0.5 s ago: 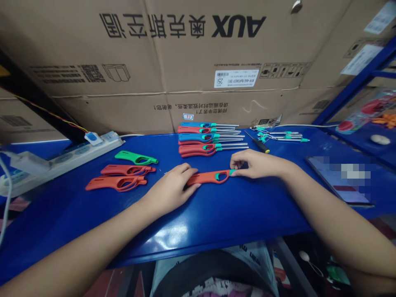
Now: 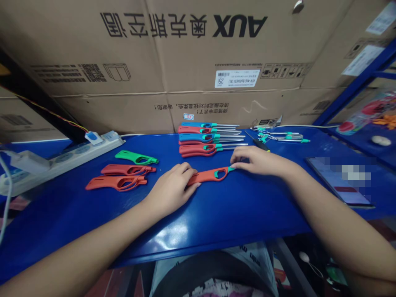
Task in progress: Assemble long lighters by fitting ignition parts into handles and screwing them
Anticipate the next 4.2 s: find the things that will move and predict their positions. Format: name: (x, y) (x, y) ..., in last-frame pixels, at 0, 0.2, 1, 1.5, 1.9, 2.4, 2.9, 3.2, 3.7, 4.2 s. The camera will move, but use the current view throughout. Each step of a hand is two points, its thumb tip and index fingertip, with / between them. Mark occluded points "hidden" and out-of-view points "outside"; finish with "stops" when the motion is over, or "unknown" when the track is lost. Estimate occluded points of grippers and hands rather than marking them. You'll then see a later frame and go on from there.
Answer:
orange-red long lighter: (214, 175) (217, 175) (225, 190) (223, 191) (228, 188) (231, 185) (230, 185) (230, 185) (229, 186) (216, 187)
black and yellow screwdriver: (260, 144) (258, 142) (177, 158) (173, 160) (218, 151) (225, 154) (224, 156) (222, 158) (221, 160) (219, 167)
left hand: (198, 183)/(197, 176) (197, 184)/(199, 176) (205, 198)/(210, 187) (206, 200)/(210, 190) (210, 199)/(213, 181) (207, 186)/(208, 177) (205, 183)/(205, 184) (206, 185)/(206, 187) (206, 187)/(206, 190) (213, 201)/(215, 202)
right hand: (233, 164)/(233, 163) (251, 147)/(254, 141) (188, 153)/(186, 154) (185, 153)/(184, 155) (229, 128)/(226, 142) (235, 123)/(229, 143) (235, 122)/(230, 145) (228, 127)/(227, 146) (226, 132)/(225, 149) (208, 176)/(219, 139)

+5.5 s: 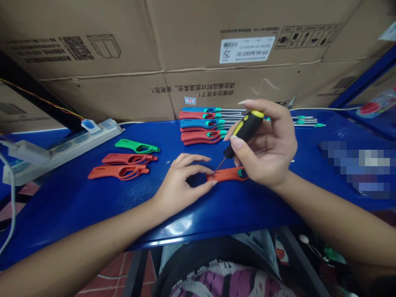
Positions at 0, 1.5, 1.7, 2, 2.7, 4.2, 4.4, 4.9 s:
orange-red long lighter: (235, 174) (229, 174) (228, 175) (227, 175) (223, 176) (231, 174) stops
black and yellow screwdriver: (234, 146) (224, 150) (224, 151) (224, 151) (217, 151) (218, 148) (216, 150) (220, 151)
right hand: (230, 144)/(244, 106) (220, 153)/(224, 122) (218, 157)/(223, 125) (219, 158)/(222, 127) (216, 162)/(211, 124) (212, 159)/(212, 122) (218, 154)/(207, 125) (218, 155)/(208, 131)

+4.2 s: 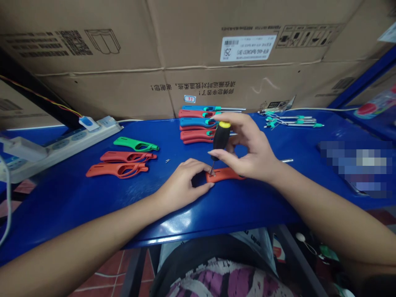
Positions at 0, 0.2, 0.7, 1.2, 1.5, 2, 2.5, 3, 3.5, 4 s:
black and yellow screwdriver: (218, 146) (216, 148) (220, 149) (223, 148) (226, 151) (220, 148) (219, 151) stops
right hand: (212, 158)/(212, 120) (218, 152)/(207, 123) (218, 153)/(208, 129) (225, 145)/(212, 125) (224, 148)/(212, 131) (230, 144)/(209, 121) (221, 150)/(208, 127) (216, 156)/(208, 132) (221, 153)/(209, 129) (225, 149)/(206, 135)

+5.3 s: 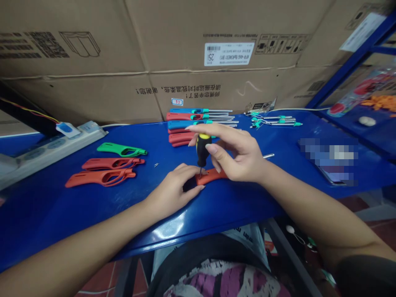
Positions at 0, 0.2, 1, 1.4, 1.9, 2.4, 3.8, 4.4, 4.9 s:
orange-red long lighter: (219, 173) (217, 175) (219, 173) (219, 173) (218, 173) (213, 177) (210, 178) (220, 173) (223, 171)
black and yellow screwdriver: hidden hidden hidden hidden hidden hidden (184, 156) hidden (259, 95)
right hand: (208, 148)/(189, 131) (201, 159)/(194, 140) (201, 159)/(193, 141) (201, 159)/(191, 141) (202, 160)/(191, 142) (197, 168)/(190, 149) (191, 169)/(183, 137) (198, 159)/(196, 143) (250, 99)/(250, 87)

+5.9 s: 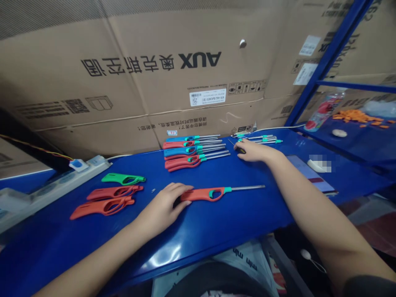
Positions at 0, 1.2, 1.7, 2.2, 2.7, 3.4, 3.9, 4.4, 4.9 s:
orange-red long lighter: (212, 194) (186, 137) (186, 138) (189, 146) (194, 147) (193, 147) (195, 141) stops
red long lighter: (192, 163) (192, 163) (192, 163) (192, 163) (201, 188) (195, 174) (193, 165) (194, 167) (194, 163)
red long lighter: (190, 157) (190, 157) (190, 157) (190, 157) (190, 157) (197, 167) (197, 159) stops
blue long lighter: (189, 150) (189, 150) (189, 150) (192, 160) (198, 165) (200, 161) (200, 154) stops
red long lighter: (188, 144) (188, 144) (188, 144) (191, 151) (194, 156) (195, 153) (196, 149) stops
blue long lighter: (188, 139) (188, 139) (188, 139) (188, 139) (188, 139) (188, 139) (175, 140) stops
left hand: (190, 201)/(195, 191) (173, 139)/(172, 136) (167, 134)/(168, 134) (184, 158)/(186, 144) (186, 164)/(185, 147) (193, 181)/(199, 162) (189, 170)/(196, 157) (190, 174)/(196, 157) (188, 169)/(193, 149)
right hand: (240, 156)/(234, 151) (237, 155)/(233, 150) (237, 155)/(233, 150) (232, 155)/(224, 142) (218, 180)/(216, 174) (210, 168)/(212, 167) (208, 162)/(209, 161) (209, 163)/(210, 160) (211, 159)/(212, 160)

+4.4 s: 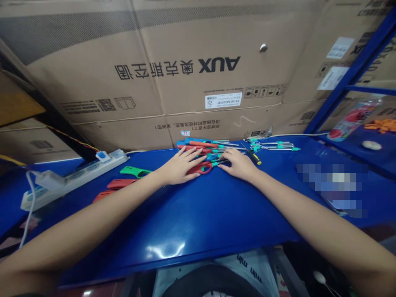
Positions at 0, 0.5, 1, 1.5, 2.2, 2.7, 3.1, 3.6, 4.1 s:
red long lighter: (205, 167) (205, 164) (207, 162) (206, 159) (206, 159) (206, 164) (206, 161) (205, 165) (205, 167)
left hand: (200, 174)/(207, 158) (198, 169)/(204, 150) (198, 168)/(202, 146) (198, 164)/(203, 146) (194, 162)/(200, 147) (196, 170)/(202, 148) (193, 165)/(200, 148) (193, 170)/(200, 149) (191, 173)/(202, 153)
right hand: (219, 165)/(221, 162) (221, 162)/(223, 162) (223, 160)/(223, 158) (225, 159)/(223, 157) (222, 160)/(222, 159) (223, 161)/(222, 159) (223, 160)/(222, 159) (223, 163)/(221, 161) (222, 166)/(220, 163)

